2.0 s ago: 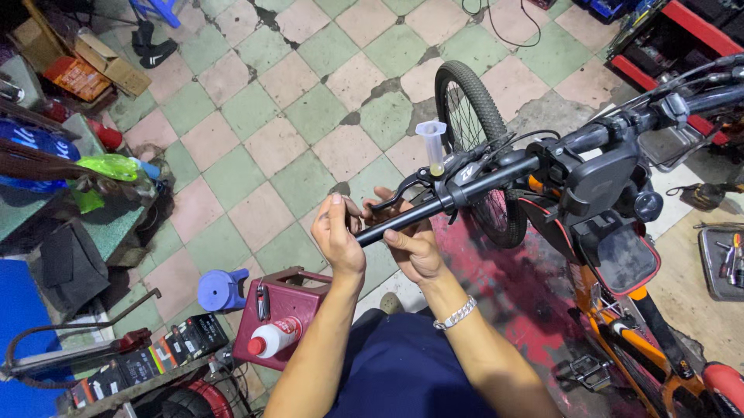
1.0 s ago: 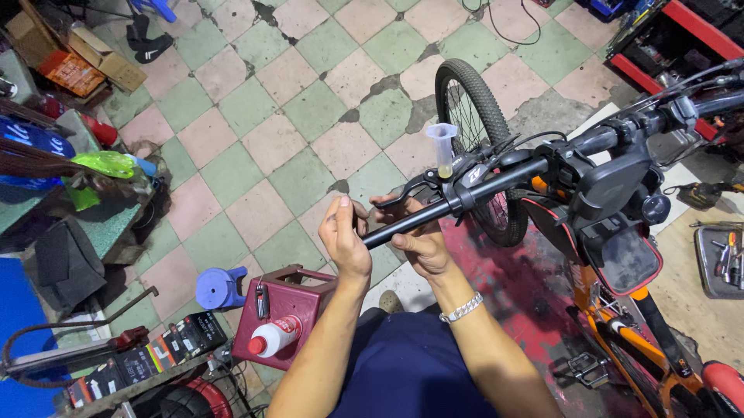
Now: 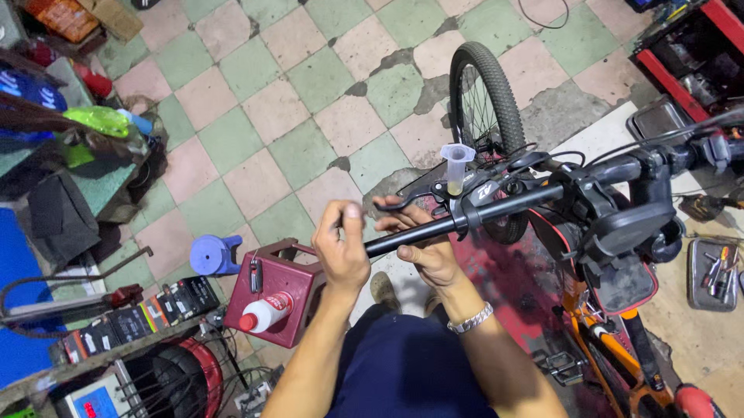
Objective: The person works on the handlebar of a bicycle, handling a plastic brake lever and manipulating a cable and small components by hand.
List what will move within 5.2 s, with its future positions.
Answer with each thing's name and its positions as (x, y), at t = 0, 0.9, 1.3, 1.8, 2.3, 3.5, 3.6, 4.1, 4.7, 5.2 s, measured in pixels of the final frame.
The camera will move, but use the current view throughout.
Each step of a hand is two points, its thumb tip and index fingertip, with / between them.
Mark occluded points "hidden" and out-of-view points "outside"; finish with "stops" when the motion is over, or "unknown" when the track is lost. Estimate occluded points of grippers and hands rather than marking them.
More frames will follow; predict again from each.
left hand: (351, 204)/(358, 211) (409, 226)/(393, 191) (409, 225)/(393, 202) (411, 223)/(394, 191) (416, 219)/(383, 179) (415, 226)/(386, 177) (413, 223)/(391, 188) (413, 222)/(389, 201) (410, 220)/(395, 200) (417, 220)/(382, 183)
right hand: (399, 256)/(389, 200) (431, 240)/(404, 180) (433, 238)/(406, 176) stops

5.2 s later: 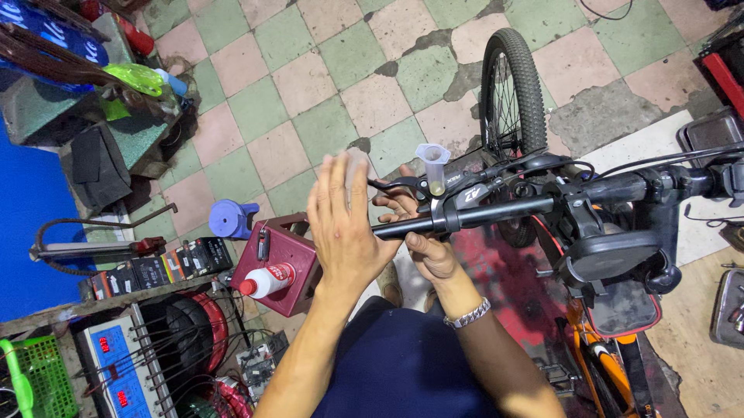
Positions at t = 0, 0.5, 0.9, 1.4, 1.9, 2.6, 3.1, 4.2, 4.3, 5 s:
black brake lever: (396, 182) (397, 188) (397, 192) (397, 183) (396, 182) (401, 189) (400, 189) (400, 197) stops
left hand: (395, 217)/(361, 176) (392, 218)/(371, 196) (398, 216)/(368, 194) (392, 219)/(372, 180) (397, 233)/(366, 173) (338, 211)/(323, 170) (339, 210)/(333, 172) (342, 207)/(345, 175) (351, 205)/(356, 178) (352, 197)/(357, 173)
right hand: (407, 238)/(402, 169) (406, 239)/(404, 167) (405, 239)/(404, 168) (407, 239)/(405, 168) (408, 243)/(395, 168) (390, 249)/(394, 181) (393, 253)/(397, 180) (384, 249)/(390, 179) (386, 250)/(396, 177) (389, 248)/(394, 193)

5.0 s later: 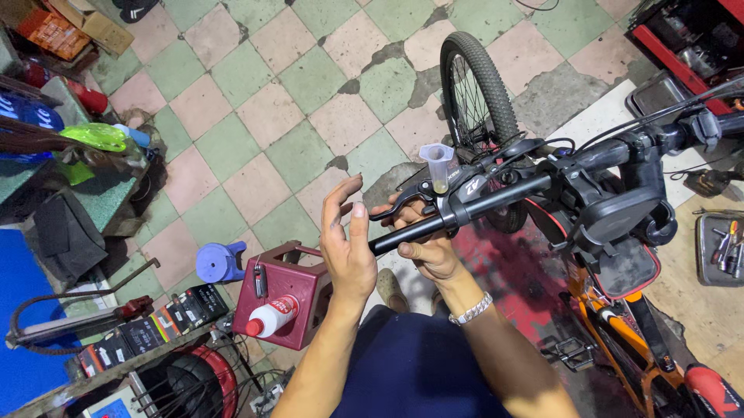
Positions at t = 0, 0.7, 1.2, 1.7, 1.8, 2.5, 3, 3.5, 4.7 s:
black brake lever: (400, 202) (403, 195) (397, 184) (400, 195) stops
left hand: (358, 205)/(357, 181) (373, 196)/(372, 215) (368, 200)/(340, 165) (370, 202)/(340, 167) (369, 202)/(342, 167) (366, 201)/(353, 170) (367, 201)/(367, 183) (372, 238)/(380, 220) (380, 220)/(370, 218)
right hand: (399, 249)/(392, 196) (399, 247)/(405, 178) (395, 254)/(373, 180) (389, 253)/(372, 201) (391, 253)/(375, 194) (389, 253)/(379, 191) (390, 255)/(382, 194) (389, 253)/(382, 205) (385, 251)/(384, 201)

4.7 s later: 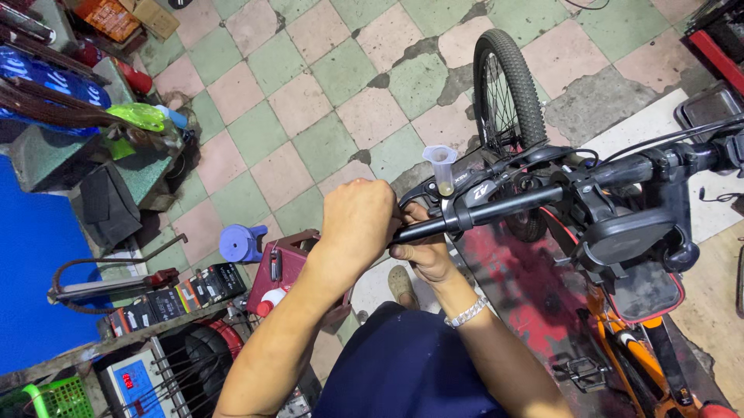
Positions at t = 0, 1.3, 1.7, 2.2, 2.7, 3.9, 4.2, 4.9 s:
left hand: (389, 220)/(378, 217) (345, 188)/(347, 179) (345, 190)/(349, 179) (346, 190)/(349, 179) (347, 189)/(350, 179) (347, 189)/(349, 179) (331, 202)/(340, 192) (379, 206)/(382, 213)
right hand: (391, 252)/(396, 202) (393, 249)/(390, 205) (393, 255)/(394, 175) (394, 251)/(392, 194) (392, 254)/(395, 176) (393, 253)/(396, 206) (393, 249)/(394, 204) (397, 238)/(394, 198)

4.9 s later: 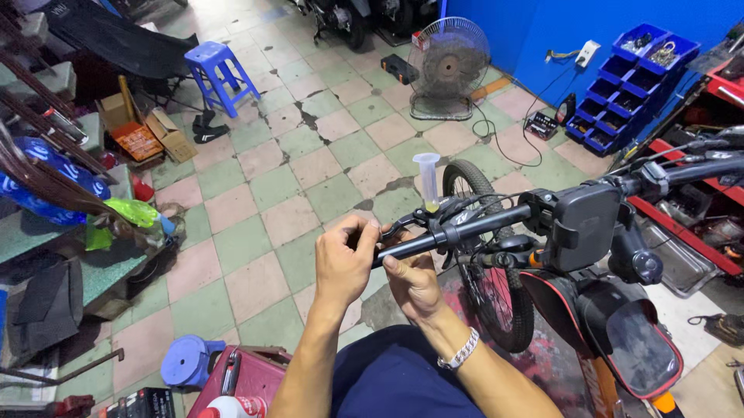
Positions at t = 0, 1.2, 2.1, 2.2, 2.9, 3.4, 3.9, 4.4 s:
black brake lever: (399, 224) (396, 226) (394, 214) (394, 210) (398, 239) (393, 219) (400, 235) (395, 217)
left hand: (373, 220)/(375, 234) (364, 215)/(360, 226) (362, 213)/(358, 218) (355, 209)/(351, 210) (348, 228)/(346, 224) stops
right hand: (387, 261)/(384, 231) (379, 261)/(372, 233) (380, 260)/(373, 212) (378, 254)/(373, 209) (383, 249)/(381, 251) (380, 233)/(375, 216) (379, 248)/(379, 246) (376, 238)/(376, 213)

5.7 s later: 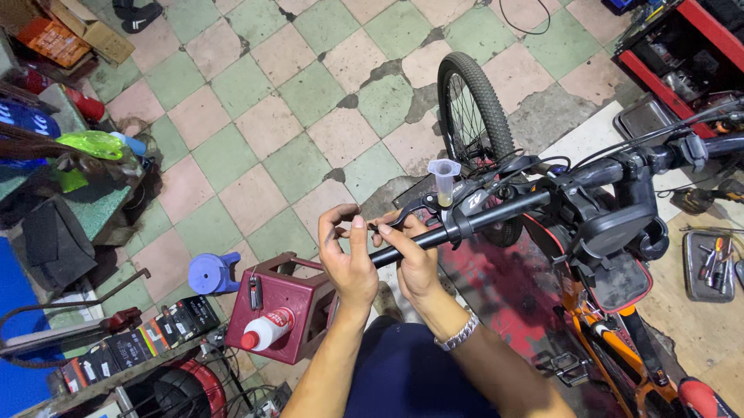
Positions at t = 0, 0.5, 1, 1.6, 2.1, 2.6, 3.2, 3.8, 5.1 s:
black brake lever: (407, 210) (406, 206) (406, 205) (406, 202) (405, 213) (411, 197) (412, 209) (416, 209) (406, 226)
black bicycle handlebar: (502, 214) (502, 212) (504, 212) (504, 210) (503, 214) (503, 199) (508, 203) (510, 202) (504, 234)
left hand: (357, 219)/(353, 210) (356, 216)/(353, 209) (360, 217)/(356, 210) (364, 214)/(359, 206) (365, 212)/(368, 229) (390, 207)/(381, 194) (398, 217)/(388, 215) (399, 212)/(390, 208) (375, 253)/(376, 242)
right hand: (384, 227)/(379, 215) (385, 229)/(377, 214) (388, 230)/(380, 212) (389, 226)/(378, 206) (397, 227)/(383, 207) (412, 223)/(395, 215) (424, 228)/(395, 234) (424, 226)/(401, 232) (395, 239)/(379, 235)

